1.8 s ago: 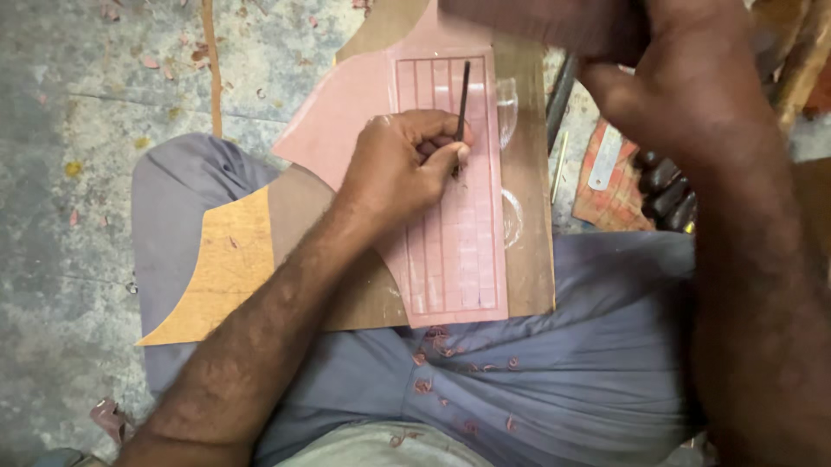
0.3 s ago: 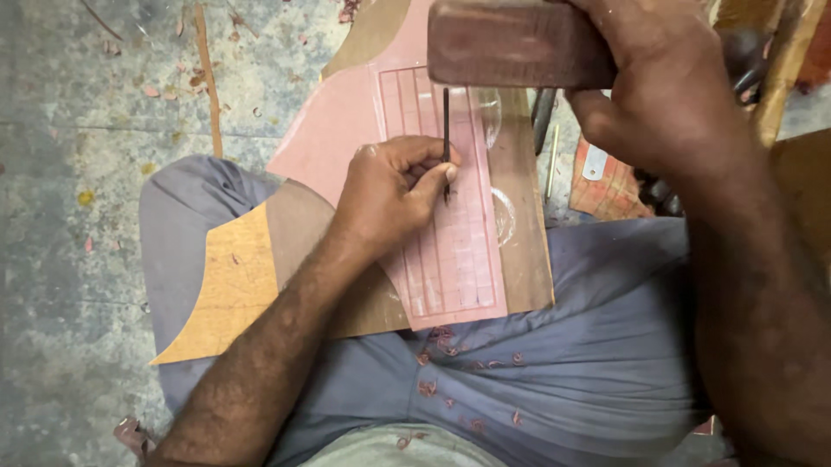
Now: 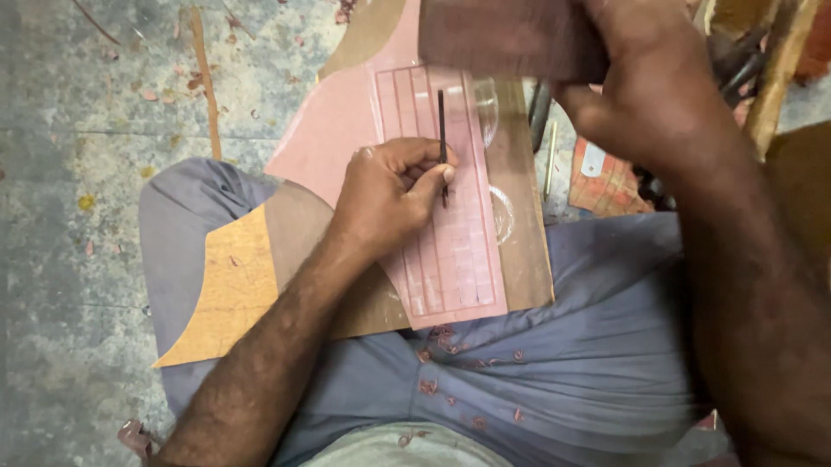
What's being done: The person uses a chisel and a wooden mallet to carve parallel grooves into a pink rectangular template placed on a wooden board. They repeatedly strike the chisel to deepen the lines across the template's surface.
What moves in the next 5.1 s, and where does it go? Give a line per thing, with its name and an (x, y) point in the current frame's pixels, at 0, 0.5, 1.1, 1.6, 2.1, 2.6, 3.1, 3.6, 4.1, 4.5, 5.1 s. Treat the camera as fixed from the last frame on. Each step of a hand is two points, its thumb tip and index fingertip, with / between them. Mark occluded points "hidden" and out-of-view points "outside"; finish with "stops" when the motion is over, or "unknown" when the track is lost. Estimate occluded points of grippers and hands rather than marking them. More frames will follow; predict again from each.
thin metal chisel: (443, 145) (446, 150) (448, 153) (450, 161) (451, 166) (453, 172) (440, 255) (332, 286) (322, 206) (293, 168) (248, 106)
dark wooden mallet: (519, 36) (516, 49) (554, 27) (517, 49) (516, 65) (515, 80) (512, 85) (517, 82) (518, 69) (595, 23) (573, 49)
left hand: (449, 172)/(452, 166) (451, 177)/(454, 173) (451, 178)/(457, 174) (455, 184)/(458, 179) (455, 190)/(459, 186) (456, 195)/(460, 189) (444, 280)/(449, 273) (352, 286)/(351, 280) (333, 226)/(333, 234) (514, 439)/(505, 421) (533, 342)/(547, 320)
right hand: (563, 81)/outside (575, 89)/(559, 1) (553, 81)/outside (560, 94)/(558, 8) (564, 92)/(550, 14) (569, 106)/(541, 29) (540, 147)/(539, 61) (526, 159)/(553, 69) (522, 146)/(551, 69) (574, 105)/(619, 32) (561, 127)/(603, 52)

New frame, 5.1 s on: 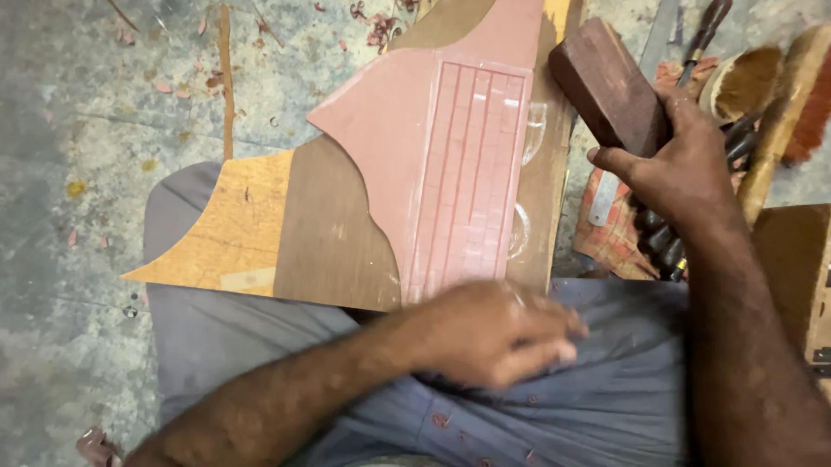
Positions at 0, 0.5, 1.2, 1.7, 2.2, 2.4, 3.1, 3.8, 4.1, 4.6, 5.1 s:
thin metal chisel: (317, 96) (288, 40) (300, 42) (364, 99) (514, 152) (518, 151) (522, 156) (518, 161) (518, 164) (514, 186) (510, 164)
dark wooden mallet: (613, 91) (595, 79) (578, 57) (659, 72) (658, 92) (663, 90) (651, 105) (651, 108) (654, 108) (610, 132) (673, 124)
pink grooved template: (436, 162) (436, 162) (445, 158) (465, 156) stops
brown and yellow wooden board: (348, 221) (348, 221) (351, 221) (366, 212) stops
left hand: (560, 353)/(571, 335) (290, 50)/(309, 88) (302, 63)/(314, 99) (369, 100)/(381, 115) (514, 180)/(520, 164) (516, 179)/(524, 167) (520, 185)/(522, 181) (514, 189)/(519, 185) (513, 190)/(516, 190) (516, 211)/(527, 198) (506, 189)/(516, 177)
right hand: (595, 159)/(639, 97) (574, 147)/(613, 100) (562, 111)/(590, 60) (616, 103)/(655, 53) (635, 121)/(668, 81) (632, 111)/(662, 82) (627, 129)/(648, 109) (611, 138)/(638, 117) (633, 155)/(654, 106) (632, 180)/(653, 94) (638, 151)/(677, 103)

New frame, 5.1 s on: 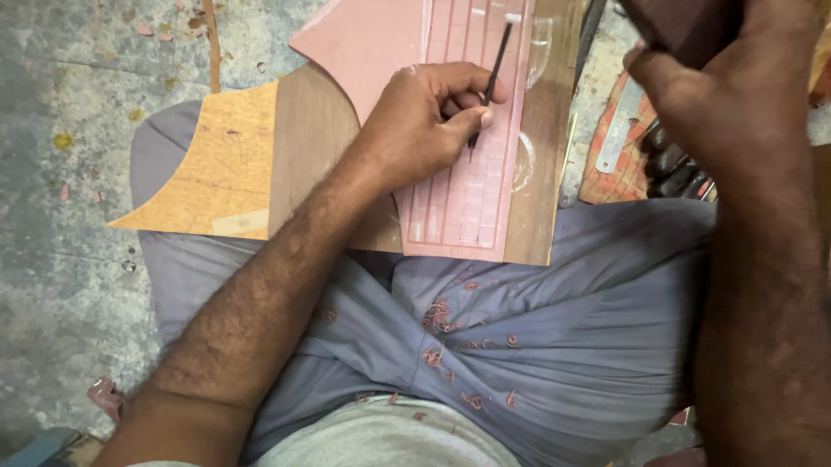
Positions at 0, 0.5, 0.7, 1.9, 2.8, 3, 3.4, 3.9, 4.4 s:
thin metal chisel: (492, 84) (494, 92) (492, 90) (493, 105) (492, 113) (491, 114) (491, 127) (488, 129) (493, 153)
dark wooden mallet: (682, 26) (591, 28) (650, 27) (677, 25) (632, 31) (649, 27) (590, 38) (606, 31) (595, 53)
left hand: (487, 114)/(499, 100) (486, 123)/(493, 119) (489, 123)/(494, 120) (489, 131)/(494, 126) (490, 138)/(491, 135) (490, 136)/(496, 131) (490, 146)/(494, 140) (489, 152)/(495, 150) (494, 173)/(493, 170)
right hand: (640, 65)/outside (631, 76)/outside (633, 67)/(675, 3) (625, 70)/outside (614, 85)/outside (598, 69)/outside (625, 86)/outside (615, 90)/(656, 4) (615, 111)/(633, 17)

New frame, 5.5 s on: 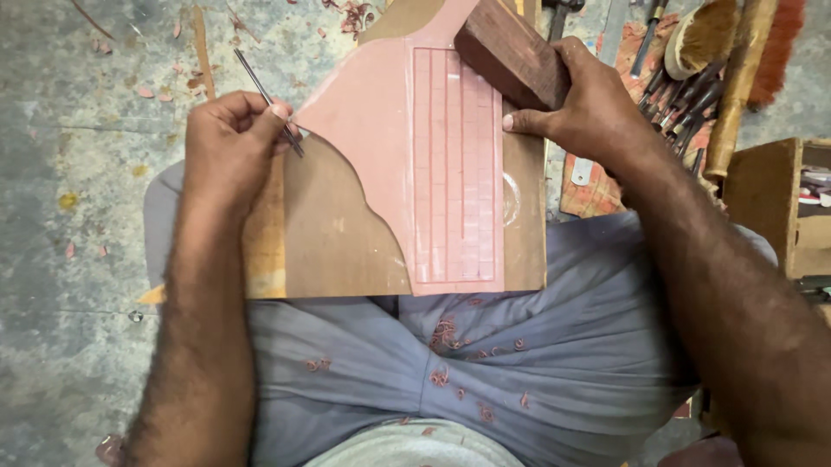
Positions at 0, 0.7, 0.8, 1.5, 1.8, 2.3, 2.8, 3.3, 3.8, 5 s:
thin metal chisel: (269, 102) (269, 111) (268, 107) (257, 99) (345, 107) (442, 154) (452, 154) stops
dark wooden mallet: (515, 57) (506, 41) (509, 40) (517, 24) (519, 32) (570, 37) (503, 73) (514, 78) (565, 75) (532, 78)
pink grooved template: (431, 144) (426, 146) (430, 147) (418, 141) (419, 132) (409, 121) stops
brown and yellow wooden board: (351, 215) (349, 219) (353, 218) (351, 209) (351, 206) (337, 187) stops
left hand: (285, 107)/(287, 118) (283, 111)/(290, 119) (283, 109)/(290, 118) (273, 100)/(280, 113) (355, 124)/(359, 124) (450, 169)/(454, 159) (452, 168)/(455, 157) (451, 170)/(454, 166) stops
right hand: (506, 128)/(542, 57) (504, 109)/(533, 36) (502, 110)/(533, 36) (497, 90)/(549, 41) (497, 86)/(546, 42) (559, 82)/(595, 25) (551, 111)/(542, 33) (558, 114)/(566, 48) (568, 114)/(579, 52) (569, 110)/(573, 56)

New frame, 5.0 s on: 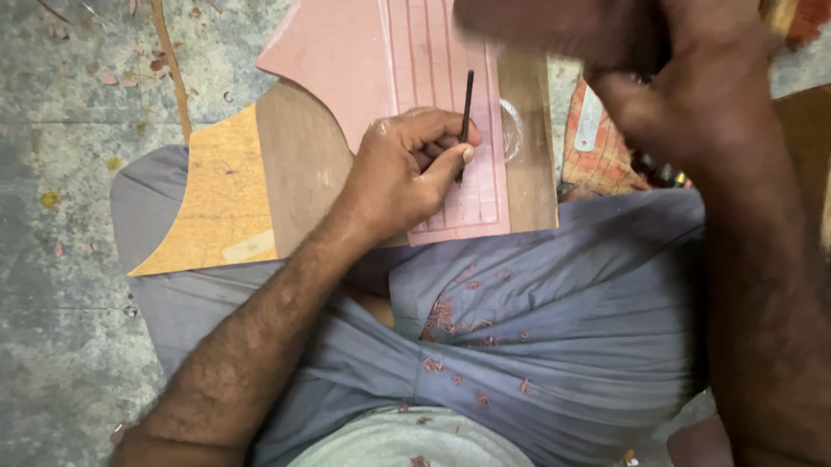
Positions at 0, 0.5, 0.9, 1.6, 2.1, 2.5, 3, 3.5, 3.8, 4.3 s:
thin metal chisel: (465, 126) (466, 137) (469, 142) (457, 194) (442, 87) (433, 66) (448, 72) (450, 85) (447, 84) (451, 93)
dark wooden mallet: (569, 26) (552, 38) (646, 29) (510, 60) outside outside outside outside outside outside
pink grooved template: (413, 88) (413, 88) (413, 88) (413, 88) (419, 17) (390, 50) stops
brown and yellow wooden board: (330, 169) (330, 169) (330, 169) (330, 169) (326, 96) (304, 115) stops
left hand: (467, 152)/(471, 143) (467, 160)/(470, 154) (469, 163)/(474, 156) (460, 197)/(464, 188) (453, 106)/(458, 93) (441, 94)/(448, 76) (451, 104)/(455, 90) (453, 113)/(456, 102) (453, 115)/(455, 109) (456, 120)/(461, 110)
right hand: (614, 67)/outside (593, 75)/outside (597, 66)/(631, 11) (521, 133)/(550, 42) (503, 62)/outside (575, 29)/outside (595, 24)/outside (576, 22)/outside (560, 20)/outside (575, 21)/outside

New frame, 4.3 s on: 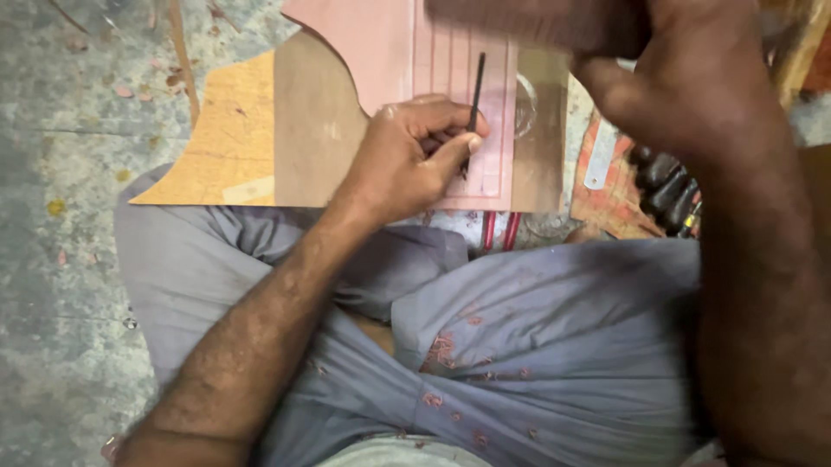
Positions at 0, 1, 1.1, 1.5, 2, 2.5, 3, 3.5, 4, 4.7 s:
thin metal chisel: (474, 113) (466, 90) (460, 85) (472, 106) (468, 103) (477, 126) (476, 138) (477, 131) (478, 136) (467, 159)
dark wooden mallet: (548, 21) (577, 41) (577, 36) (637, 43) (622, 44) (589, 48) (549, 54) (587, 54) (592, 39) (544, 61)
left hand: (477, 138)/(482, 129) (472, 138)/(479, 122) (470, 121)/(476, 108) (471, 134)/(477, 123) (472, 138)/(472, 131) (476, 155)/(479, 148) (473, 162)/(480, 156) (476, 162)/(479, 154) (476, 165)/(480, 163) (467, 183)/(471, 182)
right hand: (595, 52)/(615, 18) (597, 95)/outside (596, 91)/outside (608, 76)/(628, 39) (598, 66)/(611, 43) (591, 77)/(613, 37) (592, 90)/(608, 20) (581, 88)/(604, 29) (573, 89)/outside (590, 111)/(581, 17)

